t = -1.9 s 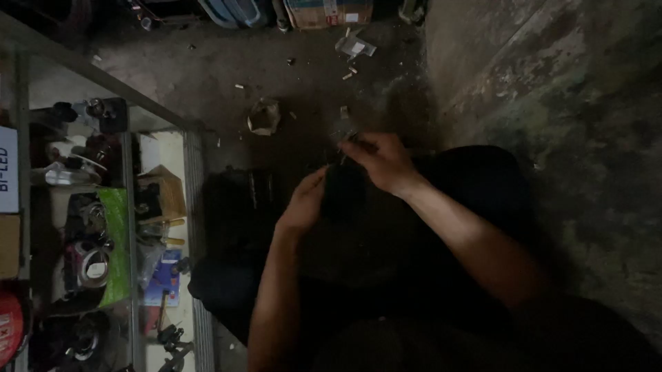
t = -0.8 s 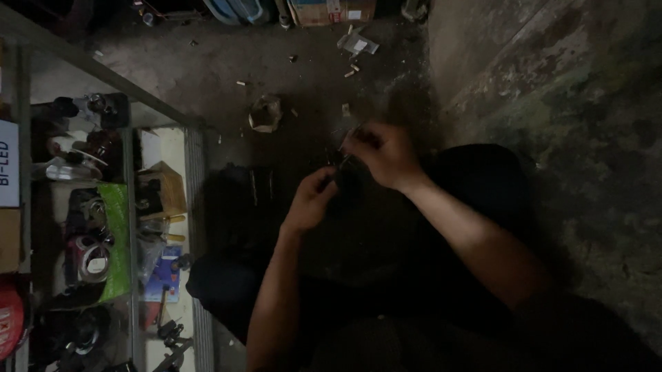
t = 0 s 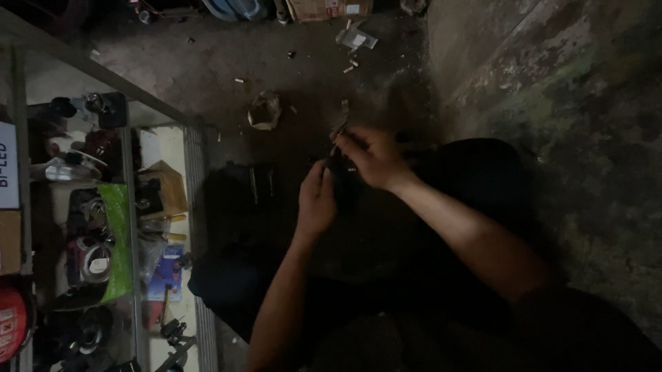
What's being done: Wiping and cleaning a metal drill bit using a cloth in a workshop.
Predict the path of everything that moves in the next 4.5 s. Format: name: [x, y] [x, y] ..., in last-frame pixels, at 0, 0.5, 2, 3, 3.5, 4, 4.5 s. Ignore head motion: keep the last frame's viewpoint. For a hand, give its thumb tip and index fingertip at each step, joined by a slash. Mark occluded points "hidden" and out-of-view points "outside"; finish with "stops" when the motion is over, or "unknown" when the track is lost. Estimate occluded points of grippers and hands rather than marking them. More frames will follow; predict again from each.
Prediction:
dark cloth: [344, 184] [335, 181] stops
left hand: [328, 168]/[338, 163] [319, 178]/[323, 167] [312, 168]/[314, 166] [320, 173]/[321, 158] [309, 165]/[313, 151] [319, 176]/[317, 158] [319, 175]/[322, 163]
right hand: [341, 137]/[333, 137] [336, 140]/[328, 141] [357, 118]/[348, 122] [365, 115]/[356, 116] [367, 113]/[355, 114] [366, 115]/[354, 120] [365, 114]/[352, 122]

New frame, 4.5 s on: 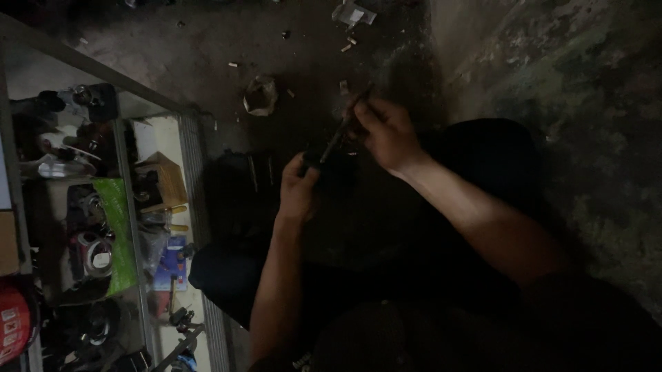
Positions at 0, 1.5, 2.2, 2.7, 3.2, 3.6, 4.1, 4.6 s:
dark cloth: [329, 173] [320, 166] [312, 181] [293, 184] [291, 189] [286, 190] [277, 194] [278, 190]
long metal drill bit: [344, 126] [318, 158] [296, 164] [287, 171] [283, 175] [279, 182] [276, 192] [275, 189]
left hand: [316, 166]/[319, 154] [311, 160]/[302, 149] [292, 168]/[295, 177] [268, 168]/[280, 174] [264, 171]/[276, 177] [258, 171]/[269, 180] [243, 178]/[251, 172] [234, 176]/[241, 170]
right hand: [361, 102]/[348, 111] [329, 169]/[326, 155] [325, 172]/[326, 173] [306, 191]/[310, 176] [300, 197]/[305, 184] [299, 198]/[300, 182] [294, 209]/[297, 192] [302, 208]/[296, 200]

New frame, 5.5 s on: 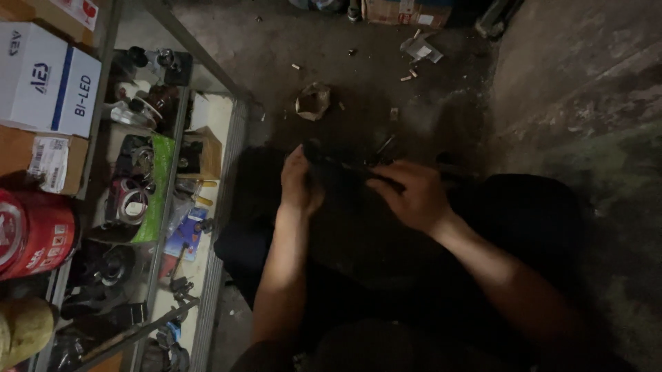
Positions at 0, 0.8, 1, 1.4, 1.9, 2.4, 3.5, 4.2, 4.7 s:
dark cloth: [333, 176] [328, 155] [337, 150] [340, 164] [342, 171] [338, 168] [339, 167] [337, 170] [342, 171]
long metal drill bit: [357, 169] [369, 155] [363, 156] [368, 164] [367, 166] [367, 165] [357, 165] [357, 165] [362, 172]
left hand: [308, 155]/[316, 145] [288, 151]/[310, 133] [305, 156]/[320, 126] [327, 146]/[331, 131] [327, 144]/[322, 139] [317, 150]/[323, 141] [326, 149]/[324, 141] stops
right hand: [376, 182]/[376, 169] [391, 165]/[388, 157] [381, 173]/[383, 165] [379, 176]/[380, 167] [376, 180]/[379, 169] [378, 176]/[380, 166] [383, 178]/[373, 190] stops

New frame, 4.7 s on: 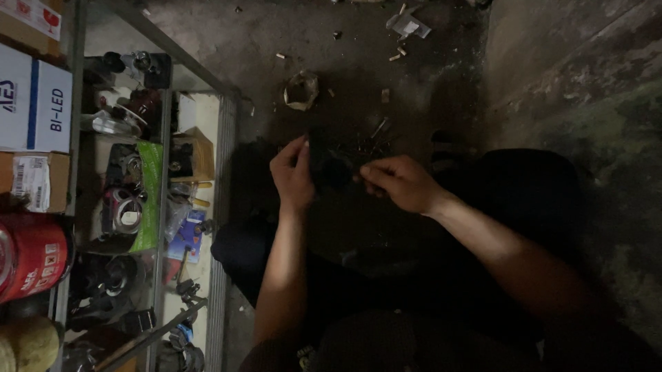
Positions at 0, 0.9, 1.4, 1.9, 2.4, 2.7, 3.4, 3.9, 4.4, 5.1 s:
dark cloth: [328, 165] [327, 169] [329, 167] [329, 170] [321, 174] [311, 169] [326, 176] [329, 179] [327, 180] [334, 178]
long metal drill bit: [348, 164] [342, 163] [340, 169] [339, 172] [332, 169] [332, 176] [333, 169] [331, 174] [328, 169] [333, 172]
left hand: [306, 144]/[310, 136] [304, 150]/[303, 141] [311, 146]/[306, 138] [317, 149]/[316, 152] [301, 145]/[304, 143] [285, 147]/[297, 140] [305, 151]/[304, 148] [315, 157]/[320, 151] [309, 154]/[307, 147] [321, 164]/[325, 159]
right hand: [366, 170]/[360, 183] [360, 180]/[359, 168] [354, 185]/[351, 177] [355, 185]/[347, 193] [341, 184]/[341, 177] [340, 189]/[338, 188] [348, 185]/[351, 193] [348, 192]/[343, 208] [343, 188]/[340, 185] [348, 190]/[343, 210]

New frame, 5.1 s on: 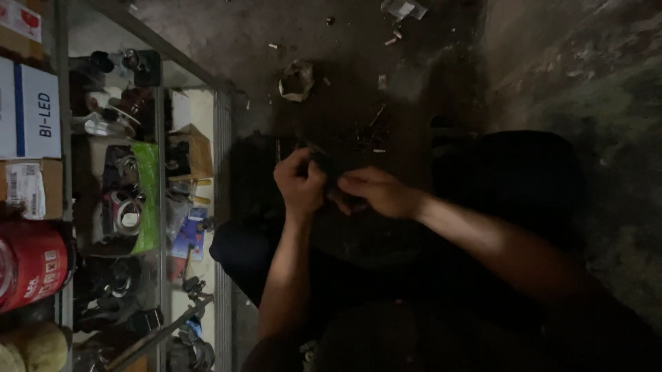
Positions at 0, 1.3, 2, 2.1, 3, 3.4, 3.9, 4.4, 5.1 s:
dark cloth: [328, 174] [331, 172] [350, 170] [353, 170] [356, 165] [361, 163] [372, 180] [368, 175] [367, 174]
long metal drill bit: [326, 167] [327, 149] [361, 132] [364, 130] [377, 124] [369, 128] [368, 133] [373, 128] [380, 122]
left hand: [314, 160]/[318, 154] [336, 160]/[334, 157] [359, 165]/[350, 151] [358, 165]/[353, 152] [336, 151]/[346, 139] [334, 165]/[344, 153] [354, 162]/[358, 151] [357, 155]/[358, 164] [361, 159]/[355, 157]
right hand: [342, 185]/[338, 205] [350, 174]/[348, 175] [361, 137]/[362, 140] [366, 132]/[360, 135] [386, 110]/[376, 117] [371, 131]/[366, 132] [367, 139]/[364, 139] [375, 123]/[367, 129] [380, 120]/[376, 124]

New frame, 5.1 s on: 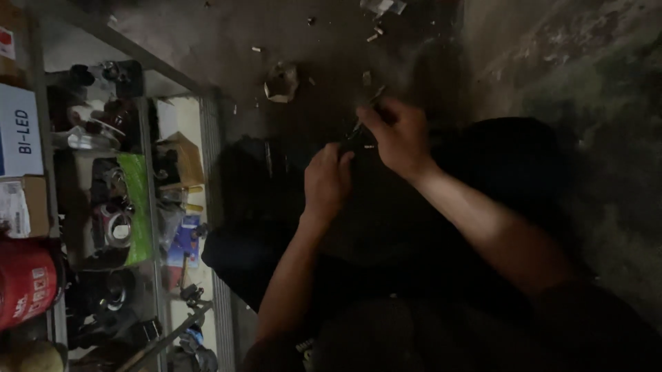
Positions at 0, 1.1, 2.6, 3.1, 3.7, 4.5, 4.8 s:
dark cloth: [355, 168] [325, 145] [294, 161] [279, 163] [275, 165] [233, 171] [299, 161]
long metal drill bit: [364, 116] [307, 140] [309, 180] [306, 182] [310, 180] [318, 178] [312, 129]
left hand: [348, 153]/[342, 152] [315, 145]/[302, 130] [240, 141]/[271, 124] [230, 144]/[251, 133] [223, 148]/[246, 142] [172, 176]/[192, 171] [271, 138]/[290, 128]
right hand: [364, 113]/[361, 117] [338, 152]/[342, 163] [317, 179]/[318, 198] [313, 187]/[322, 190] [314, 191]/[318, 179] [337, 191]/[336, 180] [331, 157]/[332, 147]

